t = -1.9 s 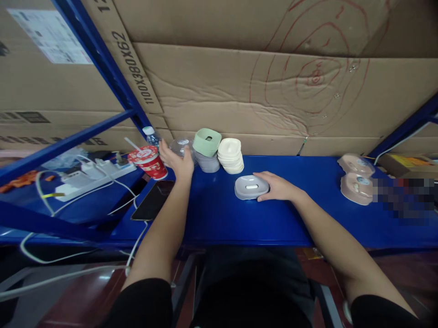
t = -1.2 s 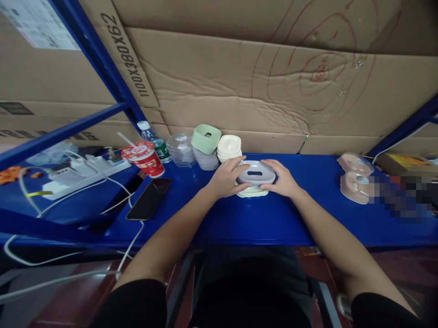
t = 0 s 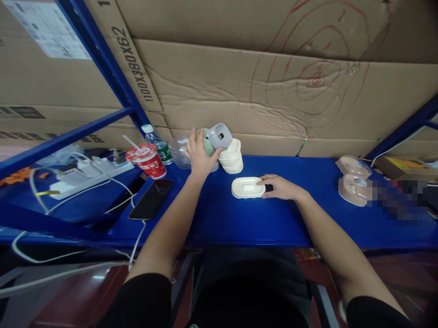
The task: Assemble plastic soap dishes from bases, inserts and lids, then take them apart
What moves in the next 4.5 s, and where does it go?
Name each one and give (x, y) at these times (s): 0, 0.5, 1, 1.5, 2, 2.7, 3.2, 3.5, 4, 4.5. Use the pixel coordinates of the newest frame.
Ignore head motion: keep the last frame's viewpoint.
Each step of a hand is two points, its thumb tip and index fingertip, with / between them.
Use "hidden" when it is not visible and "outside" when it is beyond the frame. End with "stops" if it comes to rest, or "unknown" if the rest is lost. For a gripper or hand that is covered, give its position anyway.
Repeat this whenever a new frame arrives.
grey soap dish insert: (219, 137) (221, 138) (208, 124) (208, 135) stops
cream soap dish base: (248, 188) (247, 187) (250, 182) (264, 150) (231, 142) stops
clear soap dish lid: (355, 186) (355, 186) (355, 186) (355, 186) (355, 186) (355, 186) (332, 180) (318, 176) (279, 170) (264, 176)
pink soap dish insert: (354, 191) (354, 191) (354, 191) (354, 191) (354, 191) (354, 191) (332, 185) (318, 181) (277, 174) (263, 181)
left hand: (223, 149)/(203, 129) (231, 154)/(220, 135) (215, 140)/(200, 124) (215, 144)/(199, 127) (219, 152)/(198, 135) (218, 152)/(199, 135) (227, 156)/(211, 138) (231, 164)/(220, 147) (249, 178)/(251, 170) (248, 181)/(250, 168)
right hand: (262, 199)/(255, 186) (261, 196)/(257, 188) (261, 195)/(259, 192) (268, 162)/(272, 160) (227, 148)/(230, 146) (245, 156)/(260, 134) unknown

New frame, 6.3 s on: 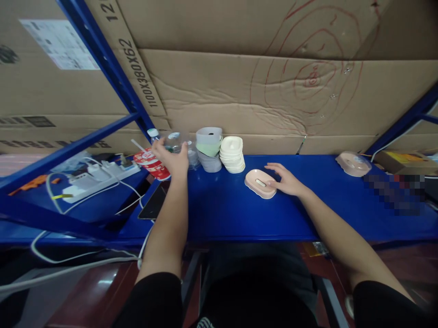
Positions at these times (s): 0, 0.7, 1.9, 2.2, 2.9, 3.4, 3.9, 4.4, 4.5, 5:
clear soap dish lid: (172, 145) (183, 147) stops
pink soap dish insert: (260, 183) (260, 183) (260, 178) (261, 175) (208, 128) stops
cream soap dish base: (260, 194) (259, 194) (258, 194) (258, 194) (255, 189) (266, 165) (232, 137) (232, 142) stops
left hand: (187, 146)/(167, 136) (189, 147)/(167, 137) (256, 193)/(254, 164) (253, 183)/(251, 161) (218, 135)/(193, 118) (208, 140)/(188, 128) (215, 150)/(192, 135) stops
right hand: (266, 184)/(263, 168) (266, 202)/(258, 175) (265, 190)/(259, 170) (271, 189)/(264, 162) (271, 199)/(266, 194) (274, 174)/(273, 173) (233, 149)/(231, 146) (256, 152)/(258, 141) (270, 154)/(273, 143) (336, 165)/(352, 158)

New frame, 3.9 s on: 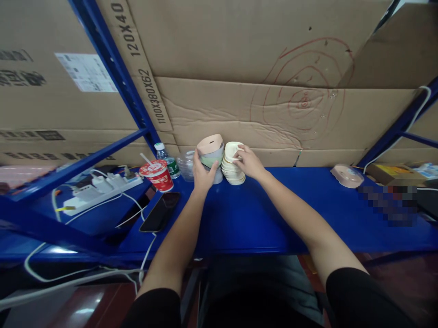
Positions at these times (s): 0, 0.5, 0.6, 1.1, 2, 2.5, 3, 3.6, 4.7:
clear soap dish lid: (348, 173) (348, 173) (348, 173) (343, 171) (277, 183) (261, 187) (216, 160) (186, 158) (195, 158)
pink soap dish insert: (347, 178) (347, 178) (347, 178) (341, 174) (276, 188) (258, 203) (257, 200) (256, 202) (260, 192)
cream soap dish base: hidden hidden hidden hidden hidden (257, 212) (257, 212) (257, 212) (261, 203)
right hand: (234, 162)/(233, 159) (256, 165)/(258, 154) (269, 166)/(271, 156) (331, 176)/(345, 169) (273, 189)/(269, 176) (262, 204)/(258, 177) (263, 203)/(264, 168) (260, 200)/(257, 181) (266, 205)/(259, 183)

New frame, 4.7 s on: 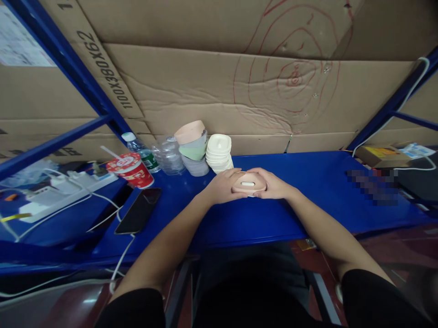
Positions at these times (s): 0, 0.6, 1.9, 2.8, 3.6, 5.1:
pink soap dish insert: (248, 183) (247, 183) (248, 174) (186, 125) stops
cream soap dish base: (249, 195) (247, 196) (240, 194) (241, 188) (221, 135) (223, 140)
left hand: (247, 198)/(245, 174) (243, 203)/(243, 168) (244, 190)/(240, 161) (194, 134)/(164, 121) (154, 112)/(154, 110) (214, 135)/(207, 128)
right hand: (255, 196)/(247, 173) (252, 194)/(248, 170) (260, 182)/(255, 161) (257, 198)/(252, 194) (221, 148)/(223, 144) (245, 178)/(246, 169)

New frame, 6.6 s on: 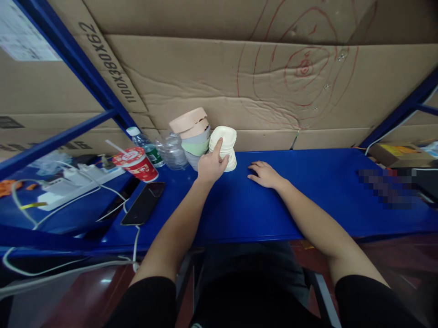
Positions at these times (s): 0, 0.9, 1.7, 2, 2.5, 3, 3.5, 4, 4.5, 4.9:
pink soap dish insert: (188, 120) (188, 120) (188, 120) (188, 120) (188, 120) (188, 120) (187, 119) (188, 115) (250, 164) (251, 180)
cream soap dish base: (224, 138) (242, 160) (260, 168) (258, 175) (254, 182) (253, 182) (251, 183) (253, 183) (251, 194) (251, 194)
left hand: (227, 157)/(220, 139) (228, 165)/(229, 154) (227, 160)/(226, 150) (200, 148)/(195, 140) (195, 147)/(178, 131) (199, 148)/(182, 132) (189, 130)/(162, 117) (188, 125)/(176, 121) (249, 180)/(241, 170) (258, 199)/(247, 182)
right hand: (248, 176)/(247, 168) (260, 153)/(254, 160) (264, 158)/(267, 168) (264, 166)/(269, 174) (256, 174)/(265, 180) (254, 175)/(264, 181) (254, 175)/(263, 181) (254, 175)/(263, 181) (261, 169)/(268, 180) (256, 166)/(256, 169)

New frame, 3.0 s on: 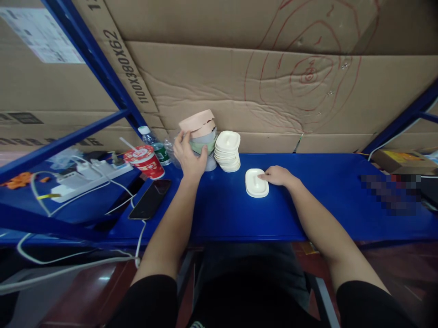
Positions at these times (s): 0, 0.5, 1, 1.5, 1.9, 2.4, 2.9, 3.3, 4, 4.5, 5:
clear soap dish lid: (170, 148) (170, 148) (170, 148) (170, 148) (170, 148) (170, 148) (170, 148) (176, 142) (165, 137) (242, 152) (249, 174)
pink soap dish insert: (197, 120) (196, 120) (197, 116) (254, 165) (255, 180) (253, 179) (248, 180) stops
cream soap dish base: (257, 182) (255, 183) (257, 182) (255, 192) (255, 192) (254, 188) (248, 191) stops
left hand: (205, 148)/(190, 132) (197, 130)/(172, 117) (196, 125)/(184, 122) (253, 181)/(245, 170) (260, 199)/(250, 182) (250, 194)/(249, 178) (223, 162)/(218, 156) (185, 148)/(174, 136) (181, 143)/(165, 134) (237, 167)/(230, 151) (245, 189)/(246, 169)
right hand: (257, 176)/(266, 182) (257, 176)/(265, 182) (257, 176)/(265, 182) (264, 170)/(271, 181) (259, 168)/(259, 171) (258, 176)/(260, 175) (257, 177)/(255, 170) (256, 177)/(255, 170) (255, 177)/(255, 175) (272, 148)/(263, 154) (255, 164)/(256, 167)

